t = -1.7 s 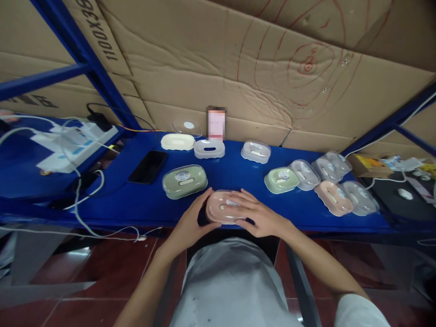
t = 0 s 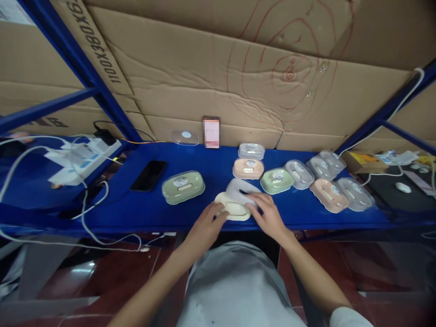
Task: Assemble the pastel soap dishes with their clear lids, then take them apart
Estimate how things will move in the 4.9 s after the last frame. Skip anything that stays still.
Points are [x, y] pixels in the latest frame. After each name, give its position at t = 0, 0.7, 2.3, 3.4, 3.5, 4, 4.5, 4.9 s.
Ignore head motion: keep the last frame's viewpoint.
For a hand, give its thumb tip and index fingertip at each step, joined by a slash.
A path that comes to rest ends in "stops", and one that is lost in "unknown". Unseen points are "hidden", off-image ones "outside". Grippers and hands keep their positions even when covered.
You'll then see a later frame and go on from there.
gray soap dish tray: [243, 191] [234, 199] [232, 203] [230, 199] [230, 199] [230, 199] [229, 198] [233, 195]
clear lid: [185, 137] [187, 138] [233, 199] [230, 195] [230, 195] [230, 195] [231, 195] [234, 194]
green soap dish tray: [183, 187] [183, 187] [183, 187] [191, 170] [192, 168] [197, 166] stops
clear lid: [182, 183] [182, 183] [182, 183] [191, 165] [192, 163] [197, 162] [201, 162] [202, 162]
left hand: [222, 221]/[232, 217] [182, 147]/[183, 135] [224, 214]/[227, 203] [198, 169]/[195, 161] [199, 163]/[197, 158] [200, 163]/[199, 156] [204, 169]/[204, 160] [204, 171]/[204, 162]
right hand: [249, 206]/[244, 198] [243, 215]/[233, 207] [242, 219]/[237, 200] unknown

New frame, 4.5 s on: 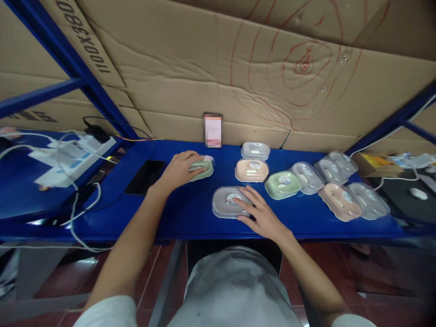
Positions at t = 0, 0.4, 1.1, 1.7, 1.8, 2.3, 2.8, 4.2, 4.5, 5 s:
pink soap dish tray: [251, 171] [251, 171] [251, 171] [251, 171] [251, 171] [245, 170] [245, 172] [239, 164] [239, 164] [237, 160]
gray soap dish tray: [231, 203] [234, 200] [236, 201] [239, 198] [239, 199] [237, 199] [237, 199] [240, 202] [240, 204] [234, 188]
clear lid: [232, 200] [236, 198] [238, 198] [241, 195] [239, 194] [236, 194] [236, 194] [233, 182] [236, 188] [211, 185]
clear lid: [201, 163] [202, 163] [201, 162] [202, 163] [203, 163] [198, 154] [194, 149] stops
left hand: [204, 170]/[204, 161] [204, 172]/[204, 162] [205, 172]/[205, 162] [205, 174]/[206, 162] [205, 174]/[206, 162] [204, 175]/[201, 161] [203, 168]/[204, 165] [235, 200]/[240, 192] [240, 220]/[247, 202] [237, 204]/[242, 194]
right hand: [239, 218]/[232, 199] [242, 216]/[237, 196] [242, 219]/[242, 194] [244, 216]/[243, 191] [246, 209]/[242, 183] [252, 174]/[247, 159] [246, 180]/[242, 176] [242, 171]/[238, 170] [247, 155]/[239, 155] [264, 153]/[261, 145]

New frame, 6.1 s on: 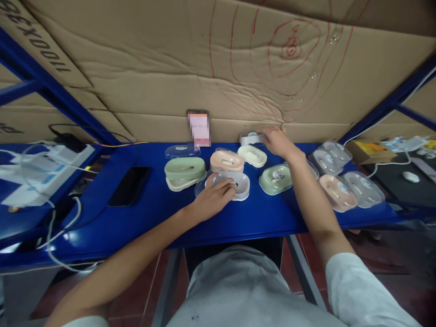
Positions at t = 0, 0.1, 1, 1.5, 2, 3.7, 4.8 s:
gray soap dish tray: [229, 185] [229, 179] [228, 170] stops
gray soap dish tray: [252, 138] [257, 146] [251, 149] stops
green soap dish tray: [276, 179] [276, 179] [270, 178] [262, 164] [211, 144] stops
gray soap dish tray: [302, 170] [302, 170] [302, 170] [302, 170] hidden [277, 161] [277, 161]
pink soap dish tray: [337, 192] [337, 192] [337, 192] [337, 192] [337, 192] hidden [256, 190]
clear lid: hidden hidden [302, 165] [302, 165] hidden [294, 152] [294, 152]
left hand: [233, 195]/[233, 196] [234, 187]/[235, 187] [245, 202]/[252, 199] [252, 211]/[260, 201] [252, 210]/[256, 202] [251, 210]/[259, 202] [253, 206]/[261, 201]
right hand: [262, 139]/[254, 134] [266, 150]/[256, 143] [271, 191]/[266, 180] [265, 173]/[259, 169] unknown

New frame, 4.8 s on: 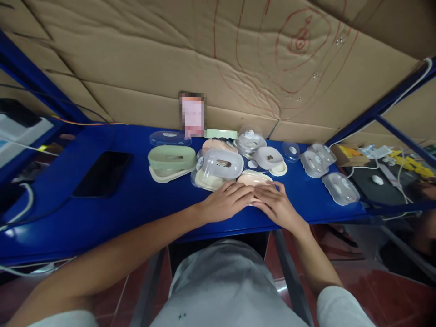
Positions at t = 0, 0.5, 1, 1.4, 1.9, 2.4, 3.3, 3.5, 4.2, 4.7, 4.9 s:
pink soap dish tray: [255, 184] [248, 130] [250, 136] stops
cream soap dish base: hidden [261, 208] [259, 165] [236, 128] [216, 137] stops
gray soap dish tray: [313, 163] [313, 163] [313, 163] [313, 163] [317, 161] [313, 159] [241, 173] [241, 172] [280, 134] [288, 142] [288, 142]
cream soap dish base: hidden hidden hidden hidden hidden hidden [245, 175] [244, 174] [238, 172] [238, 155] [290, 123]
clear lid: hidden hidden hidden [318, 159] [317, 158] [313, 156] [290, 133] [283, 141] hidden hidden hidden
left hand: [247, 200]/[255, 196] [249, 225]/[253, 209] [243, 194]/[253, 188] [240, 196]/[251, 191] [240, 198]/[246, 195] [237, 193]/[243, 192] [242, 193]/[226, 152] [243, 192]/[226, 153] [244, 192]/[229, 149] [238, 183]/[217, 139] [241, 184]/[227, 144]
right hand: [254, 204]/[247, 192] [258, 147]/[249, 134] [264, 176]/[256, 167] [255, 133]/[253, 120] [287, 158]/[291, 151] [303, 158]/[312, 151] [281, 141]/[287, 129] [280, 142]/[283, 135] [284, 138]/[282, 139] [256, 173]/[251, 165] [286, 142]/[284, 138]

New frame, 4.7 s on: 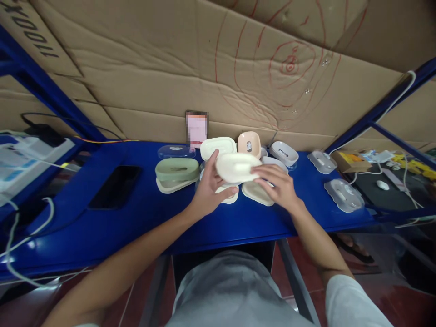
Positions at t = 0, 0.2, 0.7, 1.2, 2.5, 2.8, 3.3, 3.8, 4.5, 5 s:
cream soap dish base: [238, 167] [285, 136] [276, 149] stops
gray soap dish tray: [343, 194] [343, 194] [342, 192] [290, 201] [255, 140] [242, 133] [246, 137] [250, 140] stops
cream soap dish base: hidden hidden hidden hidden [246, 188] [240, 183] [232, 137] [224, 138] stops
gray soap dish tray: [322, 162] [322, 162] [322, 162] [322, 162] [322, 162] [322, 162] [322, 162] [318, 159] [257, 202] [235, 176]
cream soap dish base: hidden hidden hidden hidden hidden hidden hidden hidden [251, 204] [238, 178]
left hand: [239, 192]/[219, 152] [242, 193]/[228, 156] [244, 201]/[251, 184] [257, 234]/[257, 186] [249, 202]/[238, 171] [244, 194]/[233, 168] [224, 172]/[208, 148] [226, 177]/[228, 166] [260, 228]/[245, 176] [239, 190]/[219, 157]
right hand: [256, 182]/[251, 175] [283, 152]/[282, 148] [320, 172]/[328, 165] [289, 214]/[299, 194] [261, 152]/[257, 145] [248, 141]/[245, 130] [240, 149]/[236, 144] [310, 140]/[311, 135] [271, 217]/[275, 195] [248, 136]/[246, 125]

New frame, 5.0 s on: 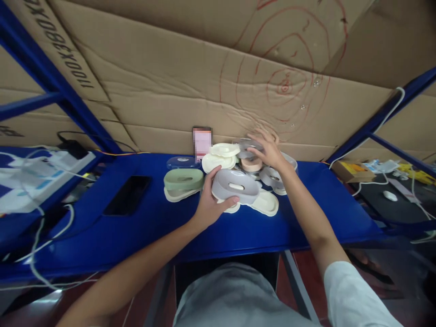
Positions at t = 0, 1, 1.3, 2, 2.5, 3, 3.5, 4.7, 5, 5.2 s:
gray soap dish tray: [228, 182] [228, 182] [228, 182] [228, 182] [228, 182] [230, 198] [233, 199] [224, 228] [221, 225] [223, 224]
cream soap dish base: [224, 203] [224, 203] [224, 203] [224, 203] [224, 203] [222, 223] [225, 232] hidden hidden hidden
clear lid: [203, 188] [203, 188] [203, 188] [203, 188] [188, 210] [175, 216] [175, 216] [175, 216] [178, 214] [220, 218]
gray soap dish tray: [236, 186] [255, 144] [261, 145] stops
cream soap dish base: [237, 188] [190, 156] [207, 166] [300, 212] stops
left hand: [239, 199]/[221, 168] [188, 158]/[178, 157] [213, 174]/[197, 166] [191, 211]/[169, 190] [175, 227]/[181, 215] [208, 246]/[213, 234] [211, 247]/[216, 240] [209, 247]/[218, 230] [177, 230]/[176, 214] [208, 236]/[211, 220]
right hand: [248, 149]/[247, 139] [255, 147]/[250, 137] [236, 184]/[227, 168] [297, 223]/[296, 212] [251, 237]/[244, 220] [234, 223]/[224, 216] [232, 227]/[225, 214] [234, 245]/[227, 236] [236, 238]/[228, 218] [236, 238]/[239, 209]

